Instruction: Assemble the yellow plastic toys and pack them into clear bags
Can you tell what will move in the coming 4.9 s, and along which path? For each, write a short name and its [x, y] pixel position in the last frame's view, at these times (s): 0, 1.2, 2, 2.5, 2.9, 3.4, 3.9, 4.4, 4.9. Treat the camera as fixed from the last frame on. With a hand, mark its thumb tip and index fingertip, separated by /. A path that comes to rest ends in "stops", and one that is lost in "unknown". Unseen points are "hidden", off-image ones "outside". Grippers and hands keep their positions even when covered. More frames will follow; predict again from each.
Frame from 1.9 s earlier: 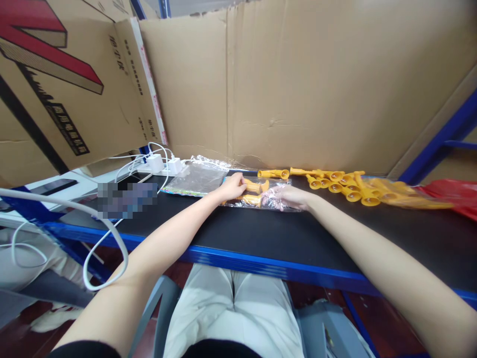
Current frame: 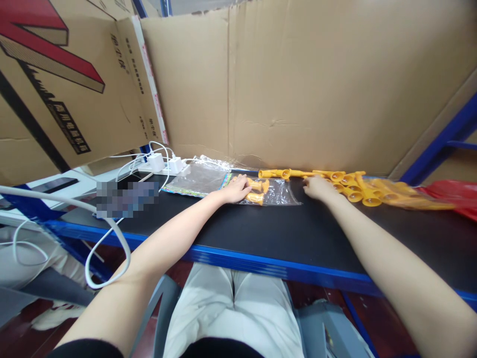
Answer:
yellow plastic toy: [301, 174] [279, 190] [278, 197] [281, 198] [258, 197] [256, 195] [254, 199] [253, 193] [253, 193]
yellow plastic toy: [277, 174] [277, 174] [277, 174] [277, 174] [277, 174] [277, 174] [277, 174] [277, 174] [292, 178]
left hand: [252, 188]/[249, 191] [250, 187]/[246, 189] [251, 181]/[250, 186] [250, 179]/[251, 181] [248, 174]/[250, 179] [246, 173]/[248, 179] [248, 178]/[249, 177] [247, 181]/[248, 175] [250, 184]/[249, 178]
right hand: [306, 188]/[303, 183] [280, 199]/[273, 195] [276, 198]/[282, 199] [284, 202]/[292, 197] [273, 190]/[270, 188] [276, 189]/[272, 186] [271, 188]/[269, 186] [279, 185]/[279, 182] [308, 186]/[310, 180]

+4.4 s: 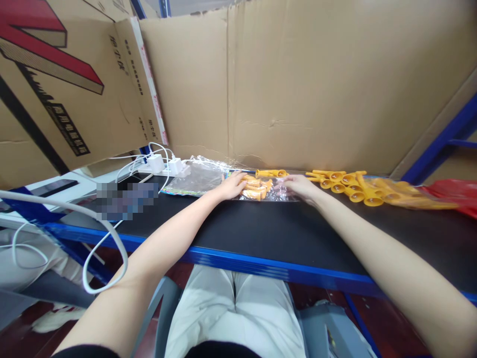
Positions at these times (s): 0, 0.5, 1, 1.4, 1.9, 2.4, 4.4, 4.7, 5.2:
yellow plastic toy: [278, 174] [292, 178] [288, 184] [292, 191] [302, 187] [284, 189] [263, 189] [258, 188] [257, 188]
right hand: [279, 185]/[279, 183] [309, 185]/[310, 180] [295, 186]/[302, 187] [298, 199]/[303, 200] [314, 191]/[311, 190] [290, 195]/[286, 193] [270, 191]/[268, 189] [272, 189]/[270, 187] [274, 187]/[275, 187]

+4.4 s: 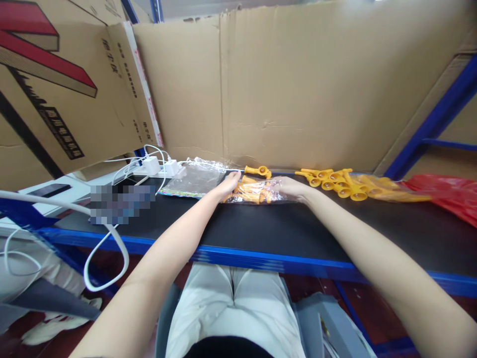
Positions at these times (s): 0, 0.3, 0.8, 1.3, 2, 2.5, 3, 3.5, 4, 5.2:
clear bag with colorful header: [259, 190] [257, 189] [255, 190] [250, 194] [256, 200] [253, 203] [251, 206] [256, 209] [256, 208] [252, 205]
left hand: [240, 172]/[242, 174] [236, 170]/[241, 172] [240, 178]/[238, 174] [235, 181]/[238, 171] [236, 184]/[238, 179] [241, 180]/[240, 181] unknown
right hand: [264, 189]/[263, 188] [266, 187]/[264, 185] [267, 186]/[268, 185] [271, 183]/[273, 185] [285, 183]/[292, 200] [276, 185]/[278, 184] [273, 187]/[272, 186] [272, 186]/[272, 186] [271, 189]/[274, 186] [256, 181]/[257, 185]

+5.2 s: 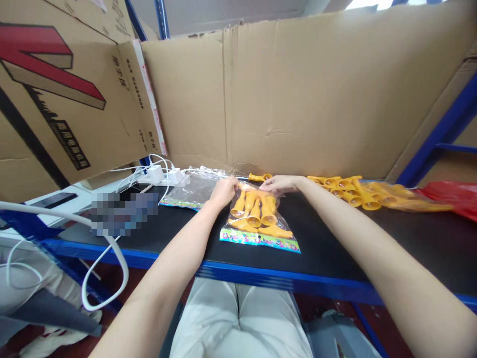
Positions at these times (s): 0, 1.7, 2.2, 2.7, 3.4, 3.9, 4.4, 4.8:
clear bag with colorful header: [257, 216] hidden [400, 188] [405, 190] [413, 193] stops
clear bag with colorful header: hidden [191, 189] [191, 189] [191, 189] [191, 189] [197, 184] [272, 196] [265, 205]
left hand: [230, 188]/[237, 193] [233, 185]/[240, 181] [234, 185]/[241, 181] [235, 186]/[241, 182] [220, 199]/[218, 191] [216, 184]/[216, 171] [261, 206]/[270, 207] [225, 196]/[226, 193]

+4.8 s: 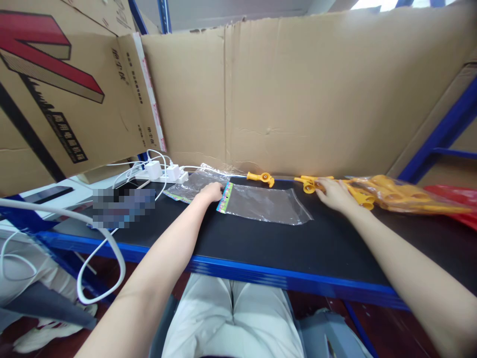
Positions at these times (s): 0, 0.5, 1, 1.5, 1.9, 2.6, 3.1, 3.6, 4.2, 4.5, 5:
clear bag with colorful header: [262, 204] [262, 204] [262, 204] [262, 204] [262, 204] [257, 197] [256, 196] [253, 196] [255, 198] stops
yellow plastic toy: hidden [311, 181] [311, 181] [311, 181] [311, 181] [309, 182] [303, 169] [299, 195] [271, 200] [258, 200] [239, 202]
left hand: [222, 194]/[224, 191] [218, 188]/[215, 188] [214, 186]/[214, 187] [213, 189]/[212, 187] [228, 182]/[227, 180] [228, 190]/[229, 191] [226, 190]/[230, 191] [225, 191]/[230, 191] [228, 191]/[234, 191] [229, 190]/[234, 190] [233, 187]/[238, 187]
right hand: [317, 189]/[315, 182] [318, 190]/[314, 183] [318, 190]/[314, 183] [313, 190]/[312, 186] [307, 189]/[302, 183] [305, 189]/[308, 189] [308, 173]/[310, 171] [308, 200]/[305, 195] [285, 202]/[279, 199] [272, 206]/[266, 199] [257, 210]/[250, 201]

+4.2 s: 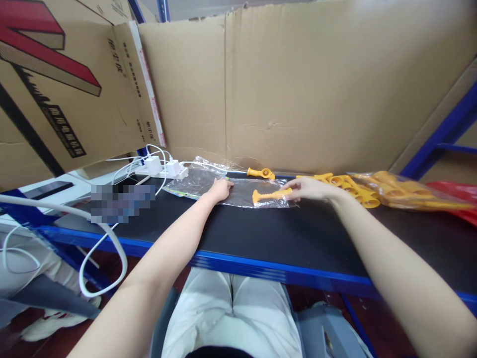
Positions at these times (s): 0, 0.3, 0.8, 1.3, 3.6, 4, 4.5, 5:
yellow plastic toy: [271, 196] [258, 196] [239, 198] [240, 198] [245, 200] stops
yellow plastic toy: hidden [311, 182] [311, 182] [311, 182] hidden [272, 190] [257, 191] [253, 188]
left hand: [228, 186]/[234, 187] [229, 186]/[235, 186] [233, 183]/[238, 183] [235, 183]/[239, 183] [239, 185]/[236, 184] [242, 183]/[239, 181] [242, 175]/[245, 176] [240, 172]/[246, 181]
right hand: [285, 198]/[279, 195] [273, 201]/[266, 194] [257, 206]/[250, 197] [262, 202]/[250, 194] unknown

